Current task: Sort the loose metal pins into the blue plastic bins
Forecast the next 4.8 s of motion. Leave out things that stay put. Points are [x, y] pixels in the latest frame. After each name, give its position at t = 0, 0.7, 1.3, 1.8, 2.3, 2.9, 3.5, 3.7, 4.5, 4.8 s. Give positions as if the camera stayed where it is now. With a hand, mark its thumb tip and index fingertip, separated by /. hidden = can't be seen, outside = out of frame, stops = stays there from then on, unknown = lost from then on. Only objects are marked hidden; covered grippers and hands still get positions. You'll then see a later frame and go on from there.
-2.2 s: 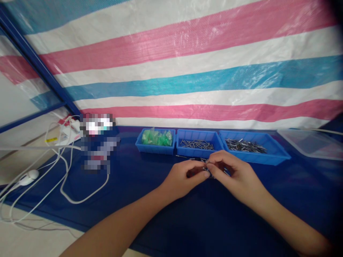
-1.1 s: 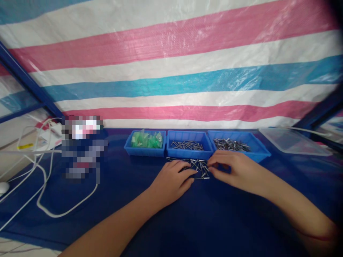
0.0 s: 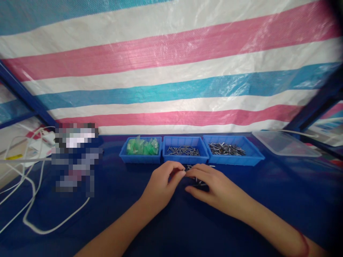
silver metal pin: [184, 171] [190, 173] [228, 145] hidden hidden hidden hidden hidden hidden hidden
silver metal pin with collar: hidden hidden [201, 184] [203, 195] stops
left hand: [183, 173]/[184, 173] [190, 179]/[190, 181] [192, 185]/[195, 175] [192, 188]/[196, 188] [186, 176]/[189, 174] [189, 174]/[182, 165] [185, 170]/[185, 168] [187, 173]/[188, 172] [180, 179]/[179, 181] [183, 174]/[183, 176]
right hand: [191, 186]/[187, 183] [191, 174]/[191, 175] [230, 146]/[228, 151] [209, 162]/[206, 163] [194, 181]/[190, 178] [193, 172]/[191, 175] [192, 172]/[192, 173] [195, 171]/[197, 174] [222, 151]/[219, 151] [195, 175]/[193, 174]

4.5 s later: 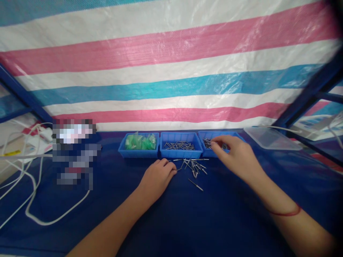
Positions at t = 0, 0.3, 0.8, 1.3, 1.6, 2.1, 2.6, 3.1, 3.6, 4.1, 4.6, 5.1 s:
silver metal pin: hidden hidden hidden hidden hidden [171, 171] [180, 163] [183, 165] [179, 164] [214, 139] hidden hidden
left hand: [175, 171]/[175, 173] [178, 166]/[178, 168] [183, 166]/[182, 163] [183, 168]/[182, 167] [182, 170]/[179, 162] [173, 175]/[171, 170] [177, 165]/[178, 167] [185, 171]/[186, 169] [181, 168]/[179, 167] [174, 172]/[174, 170] [177, 167]/[178, 169] [180, 166]/[183, 170]
right hand: [214, 145]/[211, 145] [188, 166]/[187, 166] [186, 163]/[184, 164] [187, 164]/[183, 164] [192, 162]/[188, 166] [213, 143]/[211, 138] [185, 167]/[184, 163] [185, 165]/[188, 168] [187, 167]/[183, 169] [218, 143]/[217, 144] [187, 169]/[185, 169] [186, 168]/[183, 168]

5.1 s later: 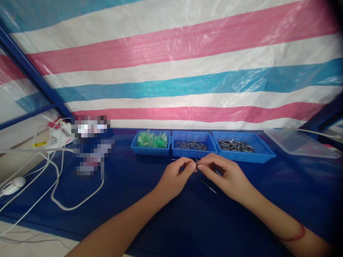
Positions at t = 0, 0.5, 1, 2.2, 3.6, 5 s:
silver metal pin: [196, 165] [197, 167] [211, 144] hidden hidden hidden
left hand: [194, 165]/[197, 170] [199, 172]/[199, 170] [206, 182]/[206, 171] [204, 174]/[208, 173] [199, 167]/[195, 162] [200, 168]/[202, 168]
right hand: [201, 168]/[198, 168] [201, 169]/[197, 168] [220, 151]/[217, 152] [204, 169]/[197, 164] [204, 165]/[201, 162] [200, 166]/[197, 165]

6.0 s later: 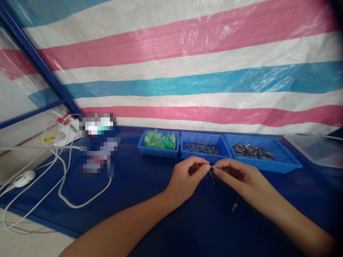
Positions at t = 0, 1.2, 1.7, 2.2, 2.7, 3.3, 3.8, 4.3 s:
silver metal pin: hidden hidden [209, 170] [213, 169] [212, 166] [247, 146] hidden hidden
left hand: [209, 168]/[210, 166] [214, 182]/[210, 179] [208, 167]/[212, 170] [213, 171]/[213, 169] [210, 168]/[211, 166] [211, 174]/[212, 166] [225, 201]/[228, 195] [211, 183]/[215, 182]
right hand: [214, 171]/[212, 170] [233, 163]/[228, 159] [207, 183]/[205, 187] [210, 178]/[213, 186] [215, 172]/[215, 172] [253, 149]/[251, 151] [246, 151]/[244, 146] [227, 167]/[224, 162]

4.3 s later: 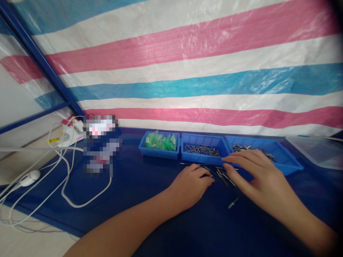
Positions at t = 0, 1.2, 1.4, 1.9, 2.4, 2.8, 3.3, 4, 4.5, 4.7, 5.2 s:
silver metal pin: [207, 176] [212, 168] [211, 169] [210, 172] [214, 167] [247, 148] hidden hidden hidden hidden hidden
silver metal pin: hidden hidden hidden hidden hidden hidden hidden [207, 170] [213, 169] [212, 171] [230, 147]
left hand: [211, 184]/[215, 183] [211, 170]/[209, 167] [208, 167]/[209, 170] [209, 169]/[209, 170] [210, 171]/[211, 171] [215, 183]/[214, 170] [203, 176]/[205, 175] [207, 168]/[211, 167] [213, 175]/[213, 170] [212, 175]/[213, 173] [212, 175]/[212, 165]
right hand: [227, 168]/[224, 163] [218, 173]/[213, 172] [215, 174]/[211, 175] [212, 177]/[210, 180] [220, 174]/[216, 172] [252, 150]/[250, 151] [242, 154]/[240, 151] [210, 180]/[205, 179] [216, 172]/[214, 170] [216, 174]/[213, 173] [238, 157]/[236, 157]

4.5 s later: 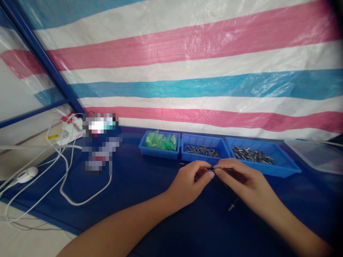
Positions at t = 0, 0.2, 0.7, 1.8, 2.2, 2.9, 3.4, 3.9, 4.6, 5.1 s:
silver metal pin: [213, 169] [213, 171] [230, 148] hidden hidden hidden hidden hidden hidden hidden
silver metal pin: hidden hidden hidden hidden hidden [209, 170] [213, 173] [209, 172] [255, 141] hidden
left hand: [213, 175]/[213, 170] [213, 176]/[213, 174] [213, 175]/[212, 166] [207, 178]/[205, 170] [207, 178]/[204, 177] [203, 172]/[206, 172] [212, 177]/[214, 176] [213, 175]/[210, 174] [212, 183]/[213, 183] [216, 191]/[218, 190]
right hand: [216, 173]/[214, 170] [217, 175]/[213, 173] [239, 158]/[236, 158] [222, 169]/[219, 162] [221, 170]/[217, 165] [217, 174]/[214, 171] [215, 172]/[214, 175] [217, 173]/[214, 174] [266, 149]/[265, 154] [247, 154]/[246, 154]

